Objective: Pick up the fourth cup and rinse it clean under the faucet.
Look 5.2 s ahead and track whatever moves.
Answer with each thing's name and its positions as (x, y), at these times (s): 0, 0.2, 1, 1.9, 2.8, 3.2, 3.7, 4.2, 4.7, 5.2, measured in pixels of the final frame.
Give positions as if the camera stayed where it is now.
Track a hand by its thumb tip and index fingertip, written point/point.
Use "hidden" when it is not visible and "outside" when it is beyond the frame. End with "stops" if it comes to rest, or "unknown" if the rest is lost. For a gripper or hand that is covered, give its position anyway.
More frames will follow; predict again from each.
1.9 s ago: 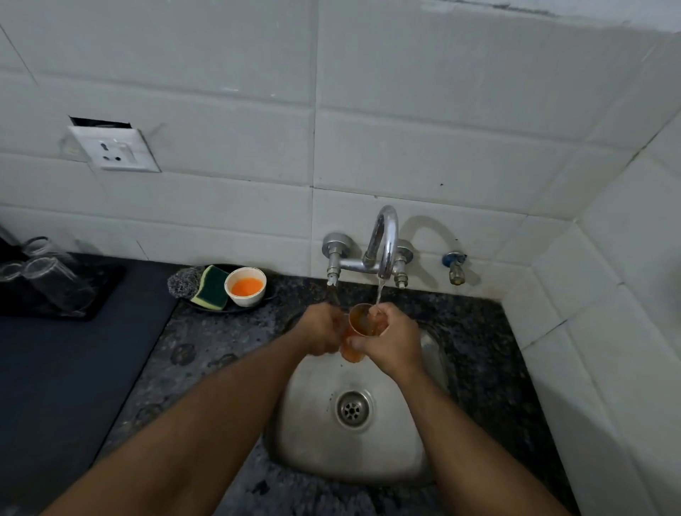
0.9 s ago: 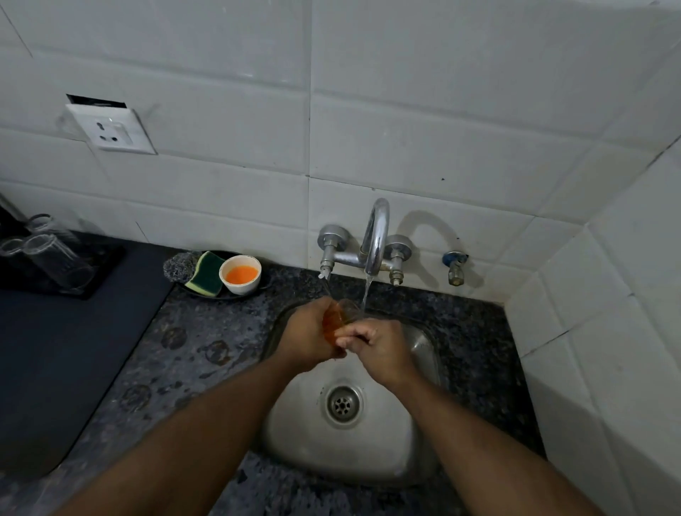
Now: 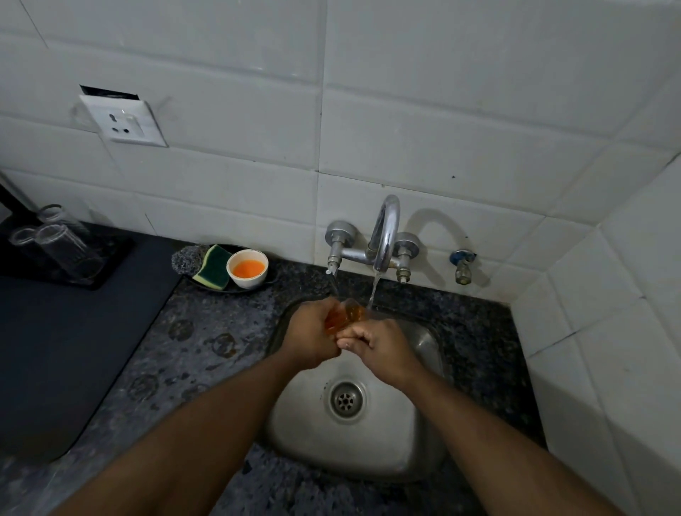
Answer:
clear ribbed drinking glass: (345, 318) (343, 321) (343, 327) (342, 328) (348, 341) (348, 348) (350, 350) (358, 372) (350, 345) (337, 326)
left hand: (344, 344)/(344, 319) (338, 348)/(343, 322) (346, 355)/(344, 325) (348, 350)/(343, 323) (335, 372)/(346, 337) (351, 383)/(358, 346) (336, 342)/(357, 323) (346, 332)/(364, 347) (343, 323)/(358, 346) (334, 314)/(347, 328)
right hand: (342, 342)/(339, 339) (342, 341)/(339, 341) (340, 350)/(340, 350) (338, 355)/(336, 355) (347, 366)/(347, 352) (336, 357)/(367, 312) (344, 364)/(358, 331) (354, 344)/(343, 356) (355, 317)/(374, 322) (352, 343)/(348, 325)

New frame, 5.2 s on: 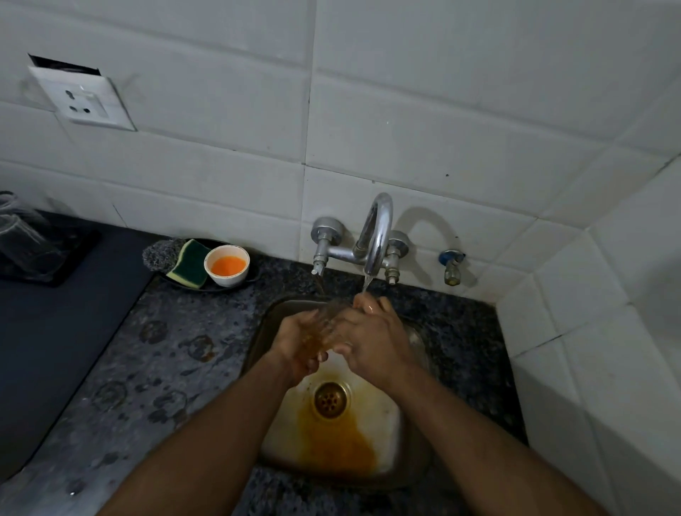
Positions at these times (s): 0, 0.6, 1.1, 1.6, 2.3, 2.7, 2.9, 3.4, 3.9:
clear ribbed drinking glass: (323, 330) (328, 341) (329, 352) (327, 361) (328, 358) (327, 361) (328, 352) (325, 351) (325, 359)
left hand: (319, 317)/(334, 331) (317, 312)/(323, 330) (318, 336)/(322, 345) (329, 337)/(334, 351) (322, 339)/(330, 354) (315, 343)/(328, 353) (320, 328)/(329, 339) (323, 322)/(331, 339) (318, 342)/(328, 351)
right hand: (338, 348)/(335, 329) (326, 352)/(308, 338) (343, 363)/(338, 355) (328, 371)/(327, 361) (329, 371)/(323, 360) (329, 374)/(317, 364) (325, 365)/(307, 346) (325, 368)/(314, 357) (337, 373)/(325, 371)

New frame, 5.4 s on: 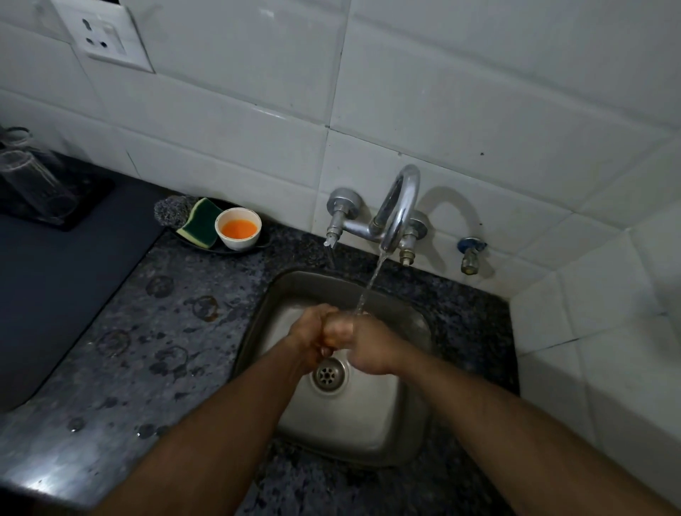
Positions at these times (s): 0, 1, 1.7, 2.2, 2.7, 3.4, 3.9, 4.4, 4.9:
clear ribbed drinking glass: (337, 331) (339, 330) (337, 339) (337, 321) (344, 326) (340, 330) (338, 328) (325, 314) (319, 313)
left hand: (336, 314)/(341, 323) (333, 320)/(349, 338) (336, 315)/(339, 337) (341, 300)/(354, 317) (339, 308)/(356, 321) (335, 317)/(349, 326) (327, 306)/(345, 318) (348, 305)/(341, 310) (347, 305)/(341, 306)
right hand: (341, 354)/(328, 344) (322, 345)/(352, 306) (346, 313)/(325, 321) (342, 306)/(337, 301) (336, 318)/(345, 306) (342, 316)/(341, 315) (347, 314)/(341, 312) (359, 318)/(345, 325) (344, 309)/(340, 322)

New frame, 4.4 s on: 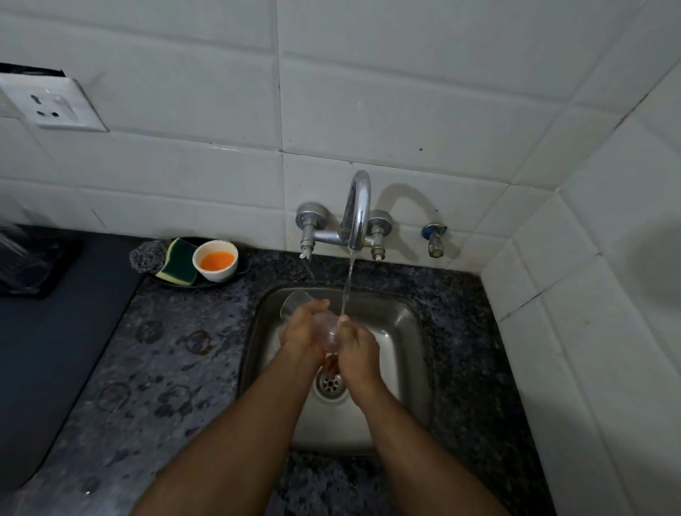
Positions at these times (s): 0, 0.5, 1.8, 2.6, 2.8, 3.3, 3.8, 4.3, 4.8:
clear ribbed drinking glass: (314, 320) (308, 321) (320, 314) (328, 312) (335, 322) (338, 324) (343, 330) (337, 312) (336, 322)
left hand: (334, 308)/(328, 314) (332, 308)/(327, 310) (336, 301)/(328, 309) (342, 293)/(332, 303) (340, 285)/(328, 300) (342, 285)/(328, 302) (344, 281)/(332, 303) (334, 286)/(343, 300) (331, 285)/(350, 301)
right hand: (345, 317)/(334, 326) (330, 312)/(329, 324) (331, 314)/(334, 334) (335, 308)/(334, 334) (342, 307)/(327, 329) (339, 303)/(326, 330) (340, 298)/(330, 329) (338, 293)/(319, 305) (331, 340)/(329, 330)

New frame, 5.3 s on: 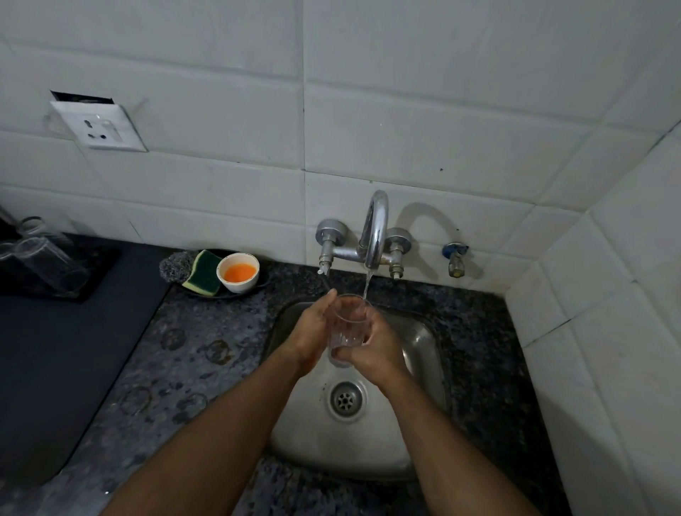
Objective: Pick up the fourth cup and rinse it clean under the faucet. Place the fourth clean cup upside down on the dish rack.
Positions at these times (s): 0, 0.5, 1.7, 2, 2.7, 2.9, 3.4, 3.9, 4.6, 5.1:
clear ribbed drinking glass: (347, 329) (350, 324) (355, 368) (357, 364) (334, 348) (321, 350) (308, 340) (312, 341) (269, 356) (99, 310)
left hand: (332, 291)/(361, 307) (336, 280)/(323, 266) (351, 329)/(354, 342) (345, 338)/(353, 358) (299, 363)/(294, 346) (274, 377)/(281, 333) (271, 392)/(275, 330) (271, 393)/(275, 329) (243, 374)/(240, 357) (90, 326)/(76, 324)
right hand: (333, 356)/(346, 315) (335, 348)/(354, 316) (341, 376)/(353, 368) (349, 358)/(372, 361) (330, 362)/(343, 336) (315, 363)/(330, 341) (303, 352)/(316, 327) (307, 354)/(319, 331) (265, 369)/(279, 342) (98, 327)/(116, 299)

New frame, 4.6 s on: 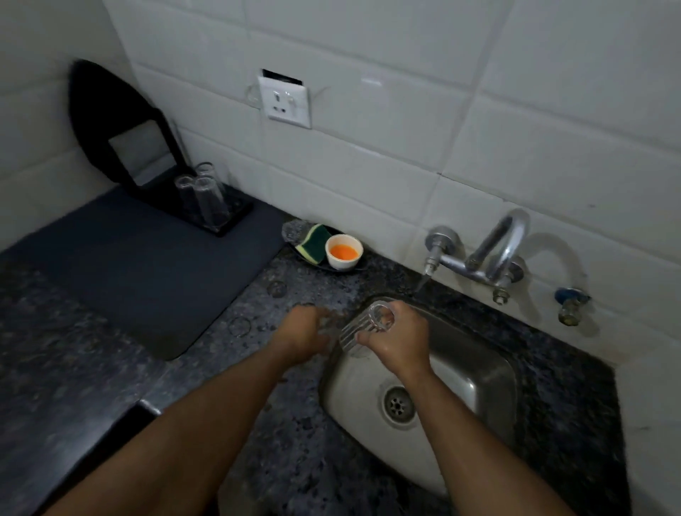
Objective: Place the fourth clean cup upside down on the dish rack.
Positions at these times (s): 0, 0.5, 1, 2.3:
clear ribbed drinking glass: (365, 327) (245, 243) (224, 183) (215, 174)
left hand: (332, 336)/(331, 321) (228, 255)/(218, 250) (214, 255)/(179, 228) (213, 254)/(181, 229)
right hand: (356, 337)/(373, 318) (238, 257)/(256, 239) (221, 196)/(235, 181) (234, 189)/(224, 177)

